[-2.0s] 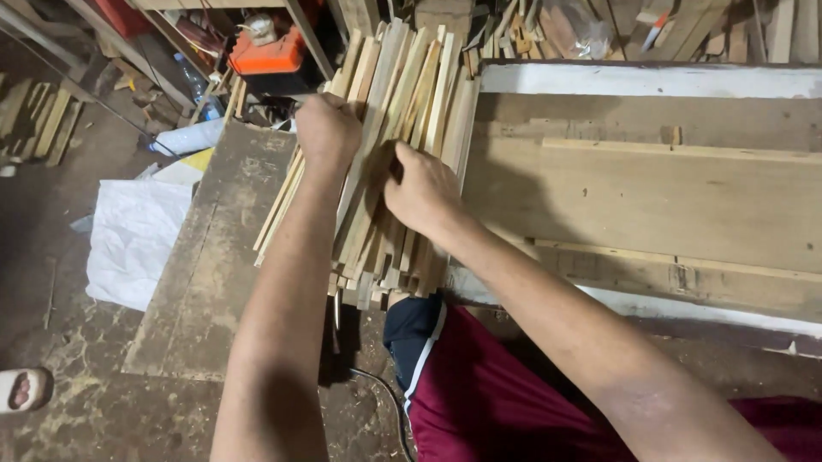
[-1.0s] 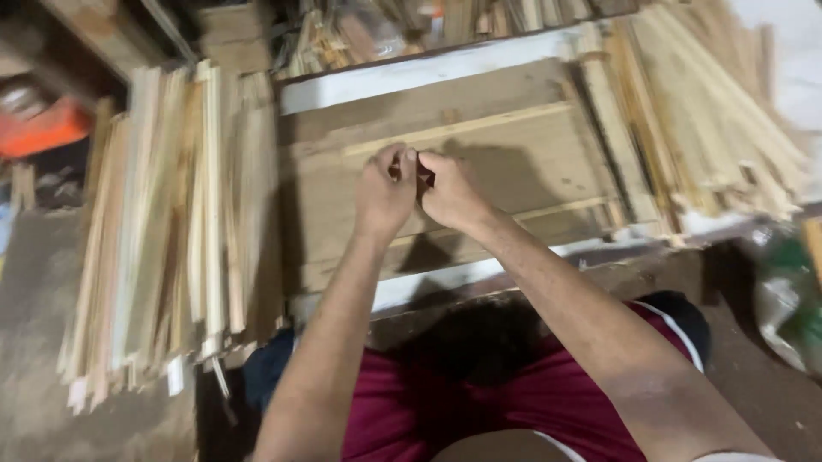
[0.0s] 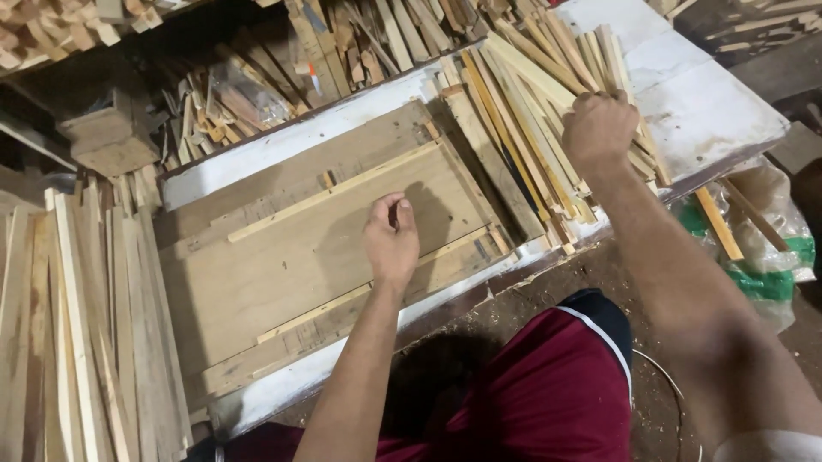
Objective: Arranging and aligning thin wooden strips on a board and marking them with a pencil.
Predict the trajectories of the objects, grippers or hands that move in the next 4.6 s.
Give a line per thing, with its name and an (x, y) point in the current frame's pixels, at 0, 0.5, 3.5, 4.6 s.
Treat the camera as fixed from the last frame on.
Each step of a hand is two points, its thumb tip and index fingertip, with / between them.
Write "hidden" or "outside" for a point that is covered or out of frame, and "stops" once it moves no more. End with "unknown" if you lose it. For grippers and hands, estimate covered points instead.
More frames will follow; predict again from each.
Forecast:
pale wooden strip: (546, 80) (438, 142) (394, 283) (369, 304)
left hand: (405, 205)/(405, 198) (330, 228)/(328, 216) (291, 293)/(288, 332) (275, 323)/(282, 351)
right hand: (578, 120)/(586, 120) (481, 161)/(483, 143) (400, 274)/(411, 272) (397, 288)/(402, 280)

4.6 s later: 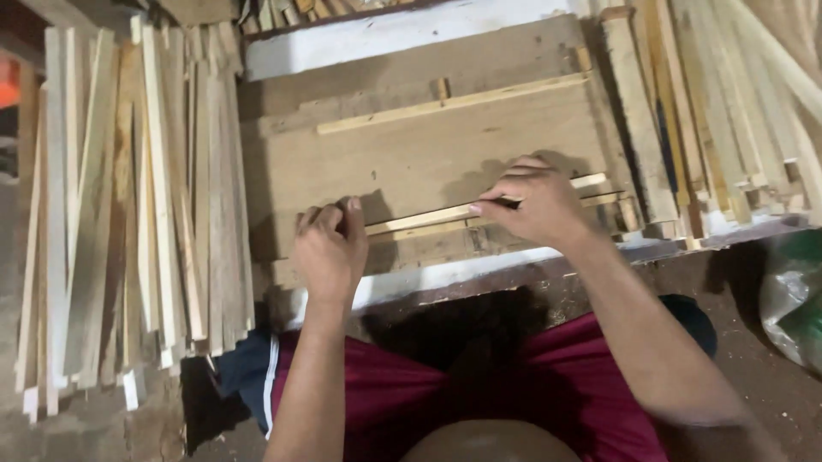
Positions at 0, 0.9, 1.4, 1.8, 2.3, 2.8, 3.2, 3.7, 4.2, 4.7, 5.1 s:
cream wooden strip: (777, 54) (777, 54) (765, 53) (448, 185) (442, 208) (460, 204) stops
tan wooden strip: hidden hidden hidden hidden hidden (776, 66) (442, 159) (440, 201) (459, 195) stops
pale wooden strip: hidden hidden hidden hidden hidden hidden hidden hidden (781, 58) (786, 54) (515, 123)
left hand: (351, 202)/(350, 232) (394, 224)/(387, 222) (395, 226)/(387, 219) (311, 207)/(281, 184) (352, 225)/(345, 222) (382, 220)/(372, 212) (308, 191)/(265, 161) (328, 215)/(320, 213) (449, 206)/(444, 196) (475, 208)/(468, 191) (419, 194)/(404, 166)
right hand: (478, 207)/(487, 201) (769, 87)/(799, 59) (773, 80)/(790, 80) (485, 192)/(480, 180) (547, 161)/(540, 163) (799, 100)/(799, 116) (531, 181)/(529, 163) (506, 193)/(508, 187) (770, 118)/(781, 126) (774, 124)/(780, 124) (562, 146)/(560, 129)

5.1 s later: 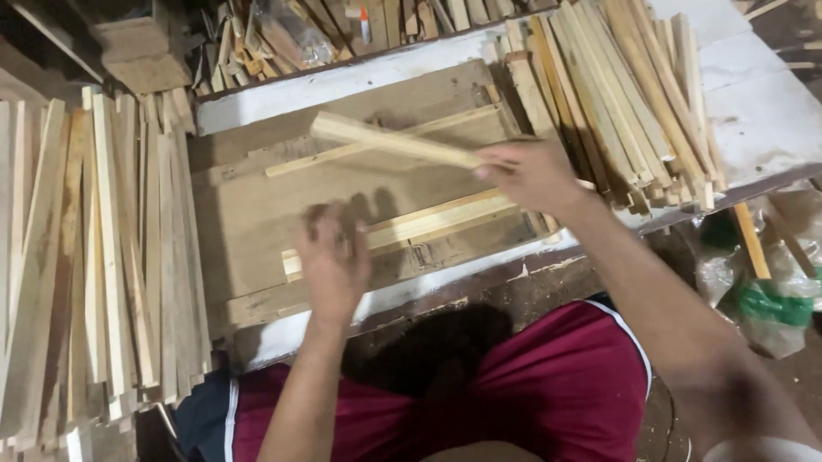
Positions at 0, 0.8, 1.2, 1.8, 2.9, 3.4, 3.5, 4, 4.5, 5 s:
pale wooden strip: (443, 154) (398, 223) stops
cream wooden strip: hidden hidden (611, 76) (447, 106) (394, 210) stops
yellowish wooden strip: hidden hidden hidden hidden hidden (629, 67) (576, 64) (384, 191) (380, 213) (388, 206)
left hand: (363, 226)/(345, 202) (305, 247)/(298, 245) (374, 236)/(362, 225) (343, 221)/(322, 199) (376, 230)/(370, 210) (407, 222)/(400, 203) (408, 224)/(399, 203) (281, 221)/(255, 198) (304, 232)/(302, 231) (313, 229)/(306, 224)
right hand: (482, 168)/(478, 153) (434, 206)/(435, 205) (610, 122)/(619, 115) (525, 143)/(516, 131) (636, 105)/(621, 102) (644, 101)/(651, 106) (595, 97)/(596, 94) (430, 188)/(423, 176) (445, 188)/(442, 180) (458, 191)/(450, 181)

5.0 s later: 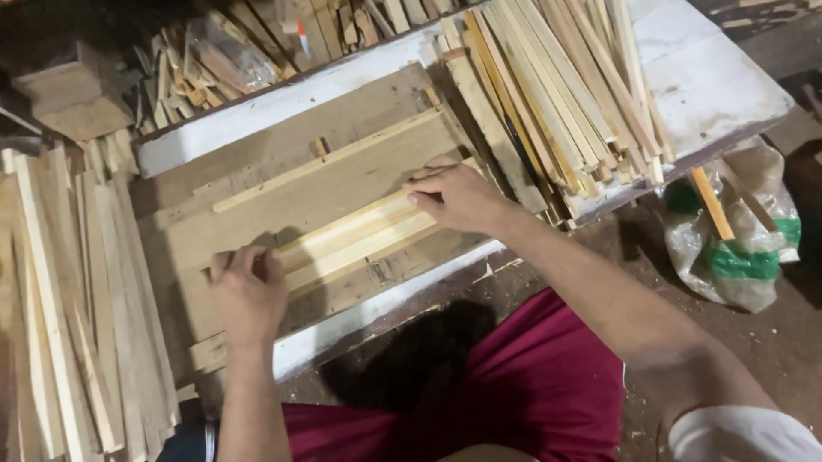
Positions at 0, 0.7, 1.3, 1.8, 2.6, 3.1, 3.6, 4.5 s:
pinkish tan wooden strip: hidden (593, 79) (350, 167) (326, 213) (350, 208) stops
beige wooden strip: hidden hidden hidden hidden (591, 77) (374, 128) (333, 193) (346, 202)
left hand: (273, 259)/(266, 255) (384, 228)/(373, 210) (256, 232)/(221, 212) (218, 262)/(218, 263) (402, 199)/(392, 189) (284, 210)/(245, 192) (225, 248)/(208, 232) (397, 199)/(389, 181)
right hand: (414, 199)/(405, 189) (619, 104)/(618, 103) (412, 164)/(403, 155) (373, 194)/(375, 184) (602, 104)/(612, 102) (461, 144)/(444, 121) (380, 181)/(379, 177) (631, 119)/(643, 114)

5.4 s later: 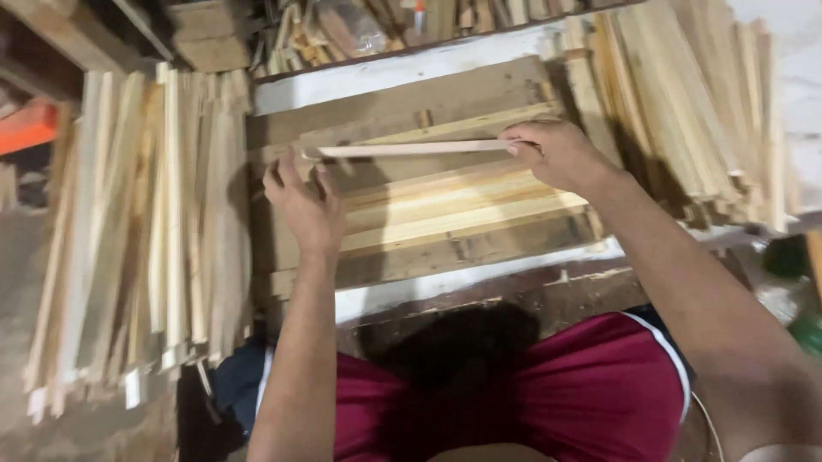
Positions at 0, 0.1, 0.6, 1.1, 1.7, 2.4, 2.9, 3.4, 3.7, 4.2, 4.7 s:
pinkish white wooden strip: (437, 148) (429, 158) (423, 174) (439, 174) stops
cream wooden strip: hidden hidden hidden (781, 139) (595, 59) (429, 165) (439, 166) stops
golden wooden strip: hidden hidden hidden hidden hidden hidden hidden (771, 128) (774, 130) (466, 114) (438, 156)
left hand: (322, 168)/(293, 149) (307, 178)/(285, 158) (337, 191)/(330, 187) (520, 177)/(514, 163) (480, 168)/(473, 132) (337, 182)/(338, 185) (452, 173)/(451, 165) (509, 170)/(504, 149) (507, 171)/(501, 150) (393, 156)/(369, 128) (313, 171)/(320, 168)
right hand: (513, 151)/(504, 139) (497, 153)/(489, 146) (499, 158)/(498, 153) (781, 173)/(797, 172) (656, 117)/(665, 103) (489, 156)/(489, 151) (763, 104)/(764, 105) (763, 179)/(784, 188) (774, 184)/(782, 195) (574, 129)/(557, 117) (493, 149)/(492, 145)

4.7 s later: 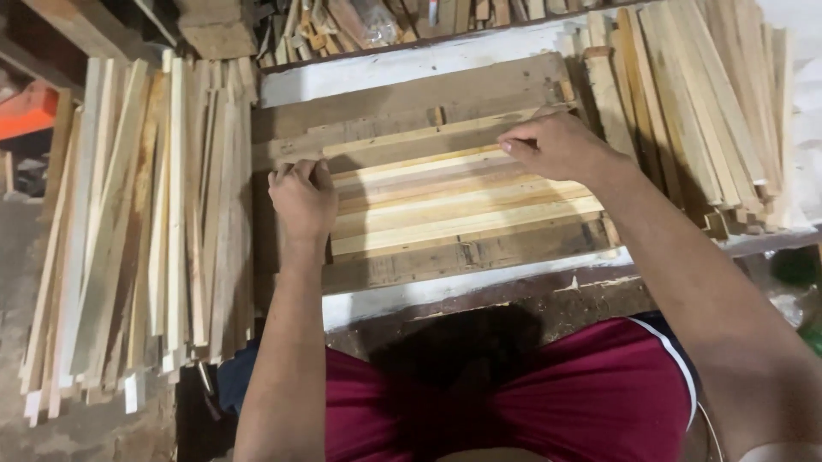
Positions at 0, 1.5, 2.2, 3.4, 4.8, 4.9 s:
pale wooden strip: hidden (660, 55) (444, 152) (465, 158) stops
thin yellow wooden strip: hidden hidden hidden (805, 124) (453, 156) (455, 159)
left hand: (319, 169)/(326, 166) (465, 156)/(454, 122) (355, 159)/(354, 161) (554, 164)/(541, 135) (355, 174)/(349, 174) (371, 175)/(364, 167)
right hand: (505, 152)/(504, 148) (706, 109)/(699, 96) (514, 145)/(513, 141) outside (525, 150)/(523, 148) (569, 134)/(565, 130)

